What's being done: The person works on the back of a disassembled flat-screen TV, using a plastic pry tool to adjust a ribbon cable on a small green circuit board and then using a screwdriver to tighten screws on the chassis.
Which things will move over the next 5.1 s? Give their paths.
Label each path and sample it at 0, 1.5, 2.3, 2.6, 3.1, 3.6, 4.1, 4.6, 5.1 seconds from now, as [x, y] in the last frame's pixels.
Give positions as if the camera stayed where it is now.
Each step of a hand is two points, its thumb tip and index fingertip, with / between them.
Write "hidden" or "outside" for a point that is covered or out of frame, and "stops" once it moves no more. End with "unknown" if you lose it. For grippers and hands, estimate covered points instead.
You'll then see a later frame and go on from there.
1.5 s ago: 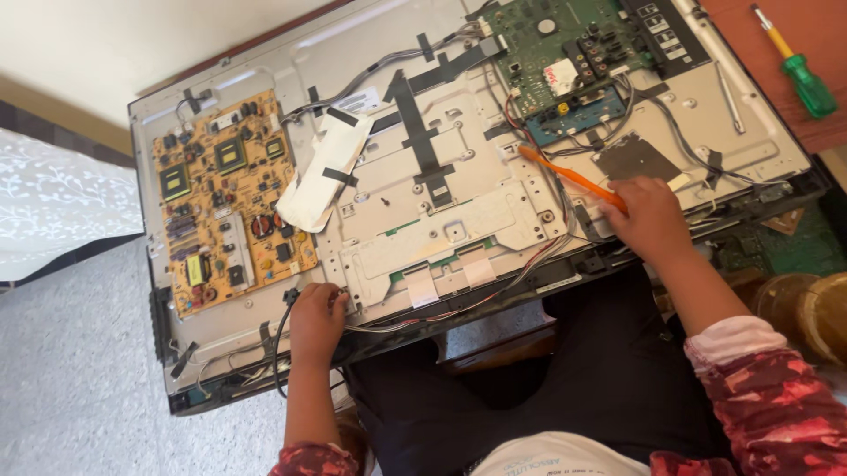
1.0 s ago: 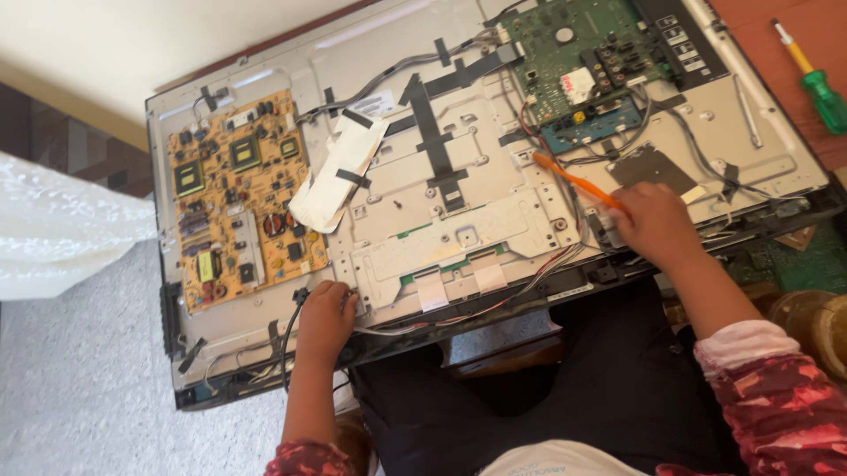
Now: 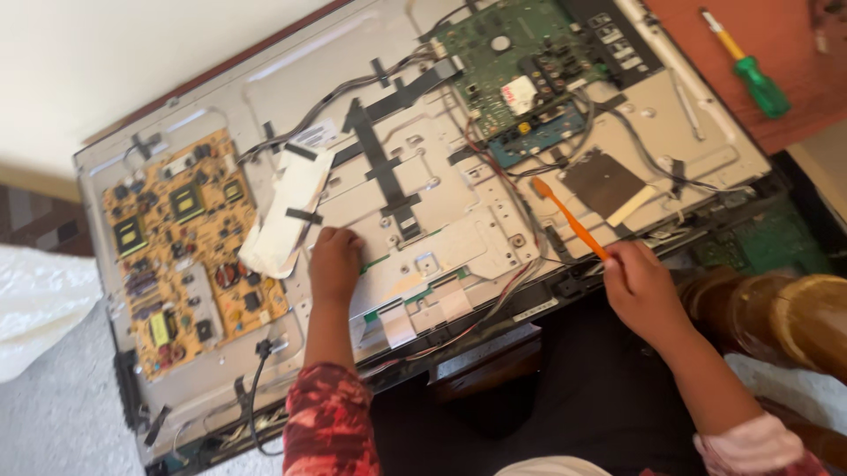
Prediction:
orange plastic toothbrush: [581, 231] [565, 225] stops
green and yellow screwdriver: [745, 65] [537, 320] [534, 316] [557, 311] [606, 312] [603, 326] [591, 330] [508, 267] [491, 217]
small dark screw: hidden hidden [435, 251] [420, 248] [401, 245] [400, 248] hidden hidden hidden
left hand: [356, 241]/[356, 239] [397, 235]/[418, 219] [430, 263]/[426, 242] [415, 268]/[410, 258] [391, 237]/[390, 230] [392, 249]/[392, 245] [392, 246]/[391, 241] [387, 247]/[389, 229] [408, 242]/[406, 233]
right hand: [609, 261]/[608, 252] [573, 362]/[561, 334] [576, 357]/[566, 327] [602, 351]/[602, 306] [644, 358]/[648, 326] [643, 371]/[645, 342] [631, 374]/[634, 348] [546, 294]/[540, 261] [526, 216]/[529, 190]

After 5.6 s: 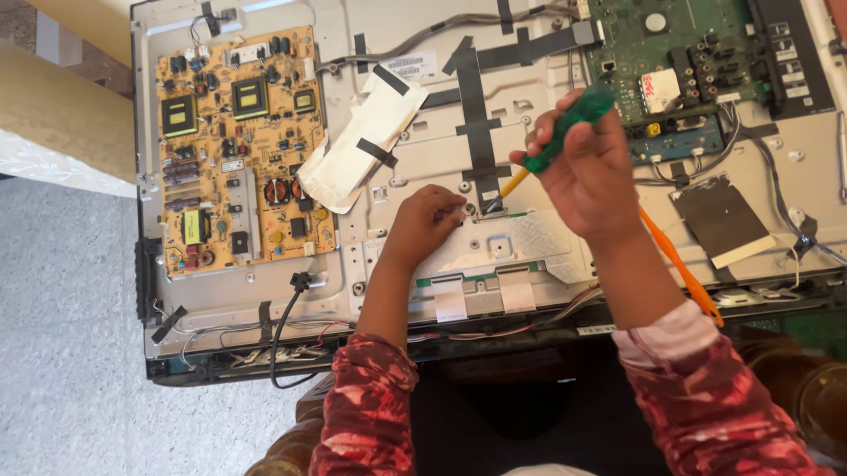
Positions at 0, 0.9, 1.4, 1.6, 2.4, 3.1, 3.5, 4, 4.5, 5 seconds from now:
green and yellow screwdriver: [536, 161] [518, 161] [515, 161] [512, 159] [492, 165] [499, 140] [522, 156] [509, 160] [498, 165] [504, 179]
left hand: [461, 215]/[463, 202] [468, 216]/[471, 204] [468, 216]/[472, 204] [470, 215]/[473, 205] [450, 174]/[453, 161] [510, 160]/[488, 137] [507, 168]/[528, 164] [489, 167]/[490, 139] [511, 172]/[551, 118] [484, 180]/[515, 133]
right hand: [581, 131]/[562, 107] [561, 138]/[547, 117] [552, 138]/[537, 118] [550, 135]/[533, 117] [501, 158]/[496, 138] [489, 162]/[485, 143] [493, 184]/[499, 164] [479, 189]/[477, 151] [499, 177]/[501, 133] [520, 178]/[507, 159]

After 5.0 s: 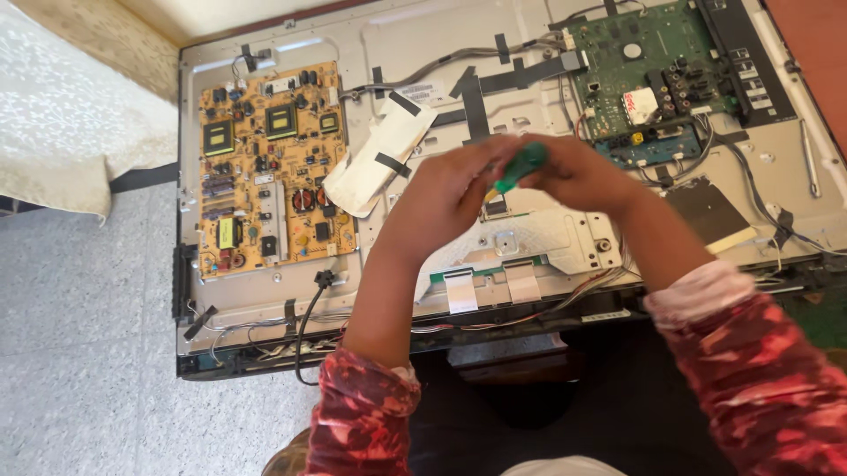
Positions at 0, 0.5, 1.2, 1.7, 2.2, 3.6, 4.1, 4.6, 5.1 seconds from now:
green and yellow screwdriver: [507, 181] [493, 189] [498, 170] [496, 187] [526, 171] [497, 157] [498, 195] [489, 188] [467, 178]
left hand: [489, 180]/[515, 137] [455, 251]/[441, 224] [457, 246]/[433, 212] [453, 245]/[431, 212] [456, 245]/[436, 215] [484, 216]/[479, 206] [479, 232]/[473, 221] [491, 220]/[478, 211] [485, 216]/[481, 211]
right hand: [522, 183]/[510, 167] [512, 191]/[510, 174] [506, 171]/[505, 155] [521, 169]/[517, 168] [542, 171]/[556, 163] [509, 170]/[514, 160] [528, 191]/[492, 173] [500, 172]/[501, 165] [473, 181]/[462, 163]

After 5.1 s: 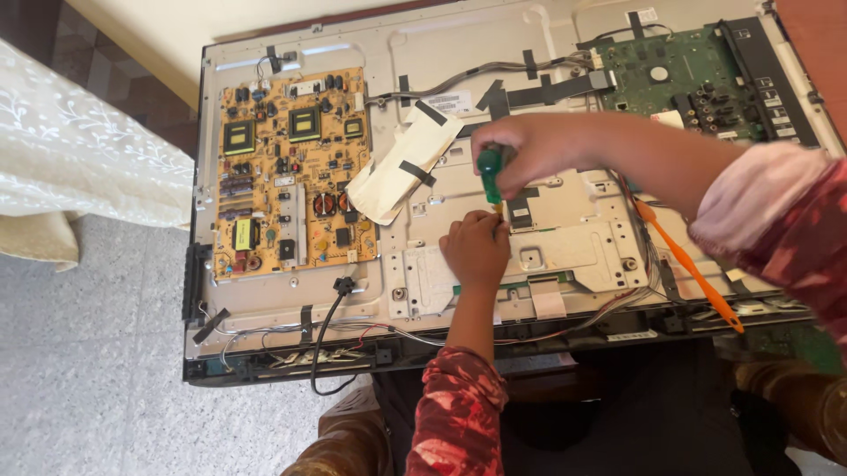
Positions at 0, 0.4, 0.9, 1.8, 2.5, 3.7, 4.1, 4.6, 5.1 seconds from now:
green and yellow screwdriver: [494, 190] [491, 173] [525, 180] [499, 180] [515, 193] hidden hidden [485, 185] [501, 201]
left hand: [502, 229]/[498, 224] [483, 167]/[475, 123] [535, 169]/[558, 127] [506, 196]/[502, 179] [509, 180]/[504, 134] [508, 175]/[481, 166] [510, 163]/[495, 158] [460, 188]/[482, 174] [473, 206]/[514, 196]
right hand: [500, 194]/[489, 175] [470, 186]/[490, 166] [492, 193]/[496, 172] [492, 208]/[496, 176] [486, 201]/[491, 179] [482, 198]/[485, 191] [481, 196]/[488, 184] [469, 200]/[471, 191] [474, 204]/[488, 194]

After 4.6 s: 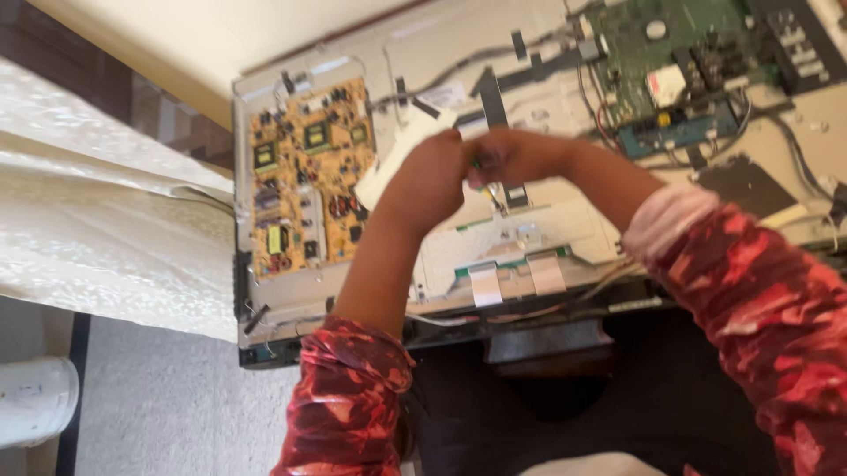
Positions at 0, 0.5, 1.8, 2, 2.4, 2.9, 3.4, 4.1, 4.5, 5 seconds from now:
green and yellow screwdriver: [479, 169] [494, 183] hidden hidden hidden [512, 157] [492, 166] [514, 154] [529, 145] hidden
left hand: [453, 175]/[472, 160] [464, 191]/[502, 177] [512, 163]/[508, 147] [508, 174]/[508, 154] [504, 180]/[531, 163] [489, 220]/[465, 192] [443, 140]/[435, 134] [571, 147]/[552, 164] [541, 101]/[536, 122] [544, 125]/[540, 153]
right hand: [467, 185]/[469, 177] [471, 188]/[484, 177] [499, 175]/[497, 167] [493, 183]/[501, 170] [490, 184]/[490, 160] [480, 175]/[496, 186] [462, 189]/[462, 184] [487, 207]/[478, 186] [480, 185]/[489, 174] [488, 184]/[479, 186]

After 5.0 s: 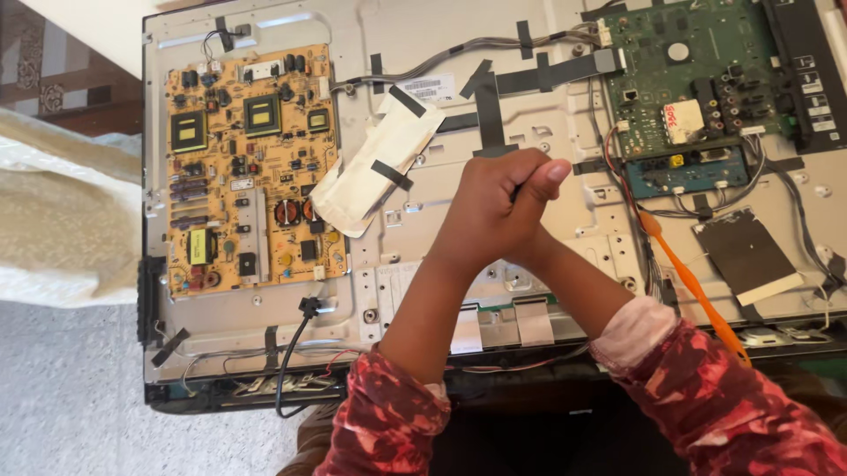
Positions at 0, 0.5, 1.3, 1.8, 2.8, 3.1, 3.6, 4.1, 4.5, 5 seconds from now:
green and yellow screwdriver: hidden hidden hidden hidden [625, 244] [582, 195] [597, 317] [635, 275] [662, 245] [501, 151]
left hand: [566, 164]/[549, 190] [605, 223]/[583, 236] [556, 141]/[532, 171] [564, 183]/[537, 204] [436, 282]/[424, 258] [439, 276]/[424, 244] [355, 302]/[338, 276] [159, 325]/[164, 323] [168, 328]/[164, 326] [182, 341]/[170, 339]
right hand: [472, 204]/[460, 203] [508, 203]/[486, 183] [446, 226]/[435, 200] [456, 193]/[469, 167] [644, 229]/[619, 227] [588, 198]/[564, 198] [596, 284]/[557, 336] [674, 259]/[674, 275] [635, 241]/[650, 245] [479, 167]/[481, 160]

